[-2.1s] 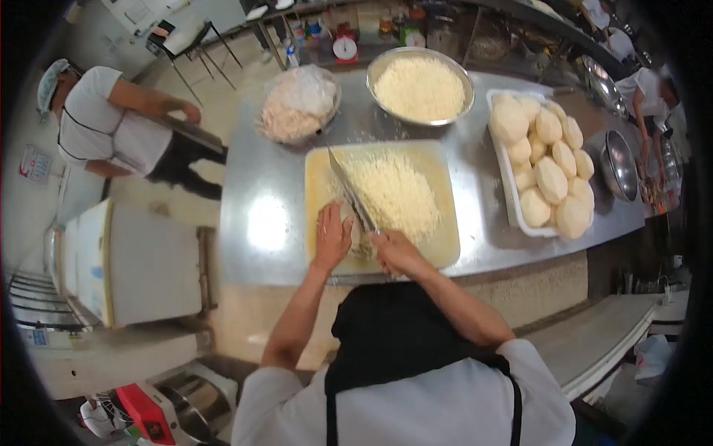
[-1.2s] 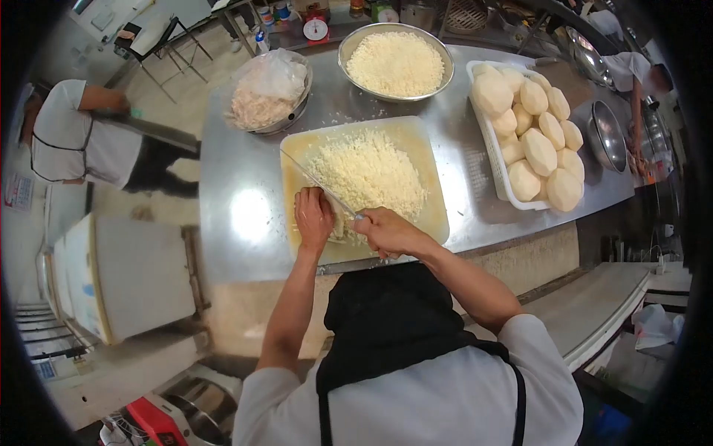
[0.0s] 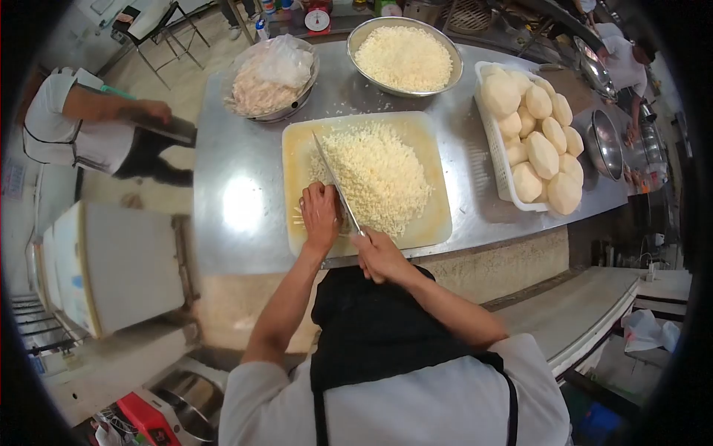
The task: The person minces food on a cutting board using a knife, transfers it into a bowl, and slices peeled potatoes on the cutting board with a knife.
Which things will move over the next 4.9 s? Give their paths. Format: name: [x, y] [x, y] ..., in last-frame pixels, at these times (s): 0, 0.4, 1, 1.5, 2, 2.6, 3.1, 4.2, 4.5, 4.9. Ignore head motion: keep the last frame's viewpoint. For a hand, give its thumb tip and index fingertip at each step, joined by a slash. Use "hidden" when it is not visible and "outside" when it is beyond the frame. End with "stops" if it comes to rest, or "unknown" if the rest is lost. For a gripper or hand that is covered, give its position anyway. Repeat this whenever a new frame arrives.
cleaver with wooden handle: [341, 196] [342, 194] [349, 193] [352, 208] [342, 197] [338, 195] [341, 187] [330, 181] stops
left hand: [330, 201]/[332, 192] [332, 203]/[333, 192] [346, 227]/[334, 188] [331, 212]/[322, 181] [329, 191]/[331, 182] [327, 192]/[331, 183] [317, 179]/[316, 169] [323, 186]/[324, 180] [322, 186]/[323, 178] [317, 186]/[318, 180]
right hand: [354, 236]/[355, 250] [351, 232]/[351, 245] [361, 229]/[362, 235] [362, 251]/[367, 244] [347, 235]/[347, 248] [337, 230]/[335, 243] [349, 222]/[352, 239] [344, 213]/[350, 225] stops

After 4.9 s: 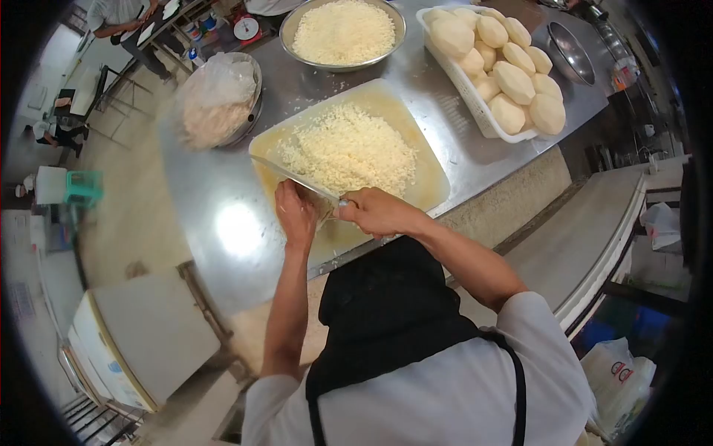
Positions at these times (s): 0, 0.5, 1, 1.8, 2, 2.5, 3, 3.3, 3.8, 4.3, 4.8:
bunch of thin potato strips: [319, 210] [319, 207] [315, 206] [314, 208] [314, 208] [313, 210] [315, 211] [315, 212] [315, 211] [306, 195] [314, 201]
left hand: [301, 190]/[300, 184] [302, 195]/[300, 189] [312, 197]/[309, 188] [309, 196]/[310, 186] [308, 193]/[309, 185] [299, 192]/[300, 188] [301, 203]/[299, 195] [307, 212]/[297, 188] [322, 216]/[297, 189] [297, 193]/[292, 183] [301, 191]/[297, 186]
right hand: [337, 209]/[352, 218] [338, 215]/[350, 223] [336, 224]/[339, 231] [332, 230]/[334, 242] [331, 233]/[332, 246] [336, 221]/[347, 235] [334, 214]/[344, 225] [331, 218]/[334, 216] [338, 211]/[340, 214] [346, 223]/[353, 232] [330, 212]/[342, 227]

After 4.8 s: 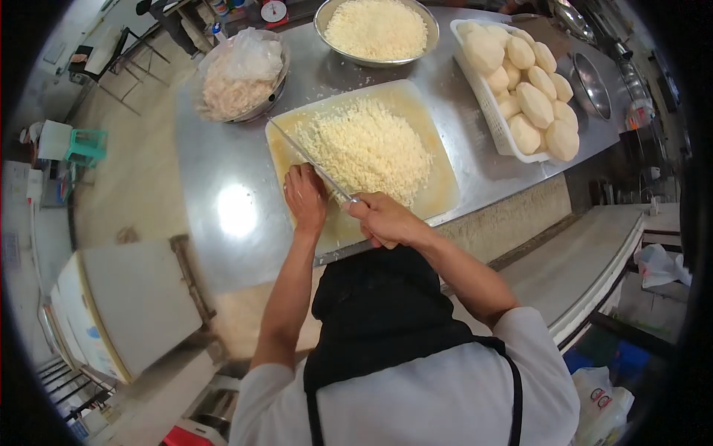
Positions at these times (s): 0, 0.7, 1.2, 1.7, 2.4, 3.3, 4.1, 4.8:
cleaver with wooden handle: [320, 171] [319, 174] [311, 176] [316, 179] [320, 186] [315, 189] [307, 192] [320, 182]
bunch of thin potato strips: [325, 190] [323, 192] [322, 193] [324, 198] [321, 204] [319, 204] [312, 209] [310, 205]
left hand: [314, 178]/[311, 172] [307, 180]/[304, 172] [308, 187]/[304, 173] [308, 187]/[304, 175] [308, 191]/[306, 184] [306, 197]/[304, 188] [304, 205]/[303, 197] [314, 212]/[304, 196]
right hand: [344, 202]/[353, 219] [346, 205]/[359, 220] [344, 206]/[352, 215] [345, 206]/[357, 220] [341, 214]/[356, 230] [338, 216]/[350, 230] [331, 222]/[341, 235] [342, 215]/[343, 216]

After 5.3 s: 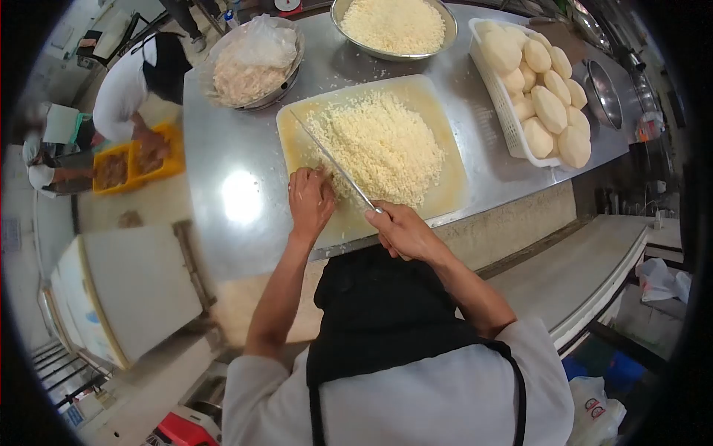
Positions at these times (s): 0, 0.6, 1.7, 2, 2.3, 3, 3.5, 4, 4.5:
cleaver with wooden handle: [343, 174] [335, 178] [333, 192] [326, 191] [332, 192] [333, 190] [329, 191] [335, 179] [335, 189]
bunch of thin potato strips: [325, 180] [324, 183] [316, 192] [313, 194] [314, 193] [317, 189] [314, 194] [319, 183] hidden
left hand: [323, 182]/[322, 169] [321, 182]/[322, 175] [315, 195]/[313, 183] [312, 199]/[310, 185] [312, 197]/[312, 185] [315, 189]/[313, 183] [313, 197]/[312, 186] [313, 187]/[312, 180] [314, 187]/[311, 176]
right hand: [367, 212]/[365, 205] [360, 216]/[358, 214] [355, 222]/[355, 223] [355, 225]/[355, 226] [359, 221]/[357, 224] [361, 226]/[359, 218] [357, 227]/[357, 224] [360, 214]/[361, 221] [360, 222]/[361, 228]

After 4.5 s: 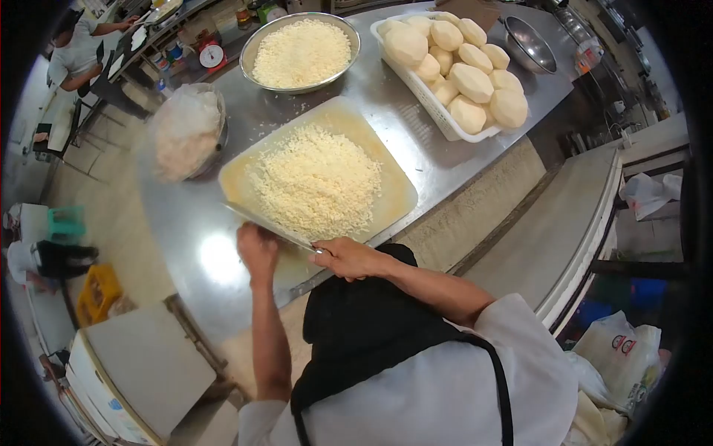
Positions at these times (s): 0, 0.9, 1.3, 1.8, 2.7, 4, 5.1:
cleaver with wooden handle: [281, 232] [290, 236] [293, 237] [343, 227] [323, 227] [314, 219] [289, 209]
left hand: [267, 235]/[261, 226] [271, 230]/[262, 223] [283, 222]/[270, 215] [275, 222]/[262, 208] [286, 277]/[282, 274] [243, 217]/[232, 206] [234, 205]/[233, 200]
right hand: [311, 256]/[317, 260] [316, 261]/[318, 261] [316, 259]/[328, 263] [364, 262]/[371, 269] [358, 251]/[348, 250] [355, 258]/[348, 246] [314, 245]/[310, 236]

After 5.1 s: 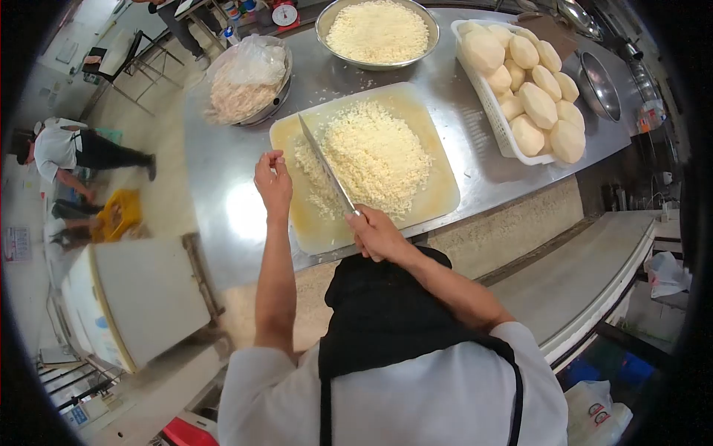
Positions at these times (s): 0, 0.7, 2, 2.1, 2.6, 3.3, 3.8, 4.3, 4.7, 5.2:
cleaver with wooden handle: [333, 177] [441, 144] [361, 172] [363, 181] [355, 199] [431, 171] [422, 179] [437, 194] [455, 148] [456, 121]
heap of minced potato: [372, 157] [372, 157] [372, 157] [372, 157] [372, 157] [372, 157] [370, 163] [415, 156] [424, 104] [369, 31]
left hand: [279, 160]/[280, 155] [344, 109]/[345, 97] [374, 171]/[347, 136] [346, 170]/[323, 141] [261, 180]/[307, 155] [404, 221]/[391, 182] [422, 194]/[403, 157] [441, 184]/[423, 148] [460, 128]/[442, 83] [382, 25]/[374, 14]
right hand: [348, 218]/[346, 208] [458, 199]/[459, 185] [388, 213]/[381, 219] [390, 216]/[383, 219] [394, 238]/[385, 238] [439, 218]/[440, 210] [413, 228]/[410, 227] [430, 246]/[429, 246] [450, 201]/[440, 195] [474, 173]/[467, 176]

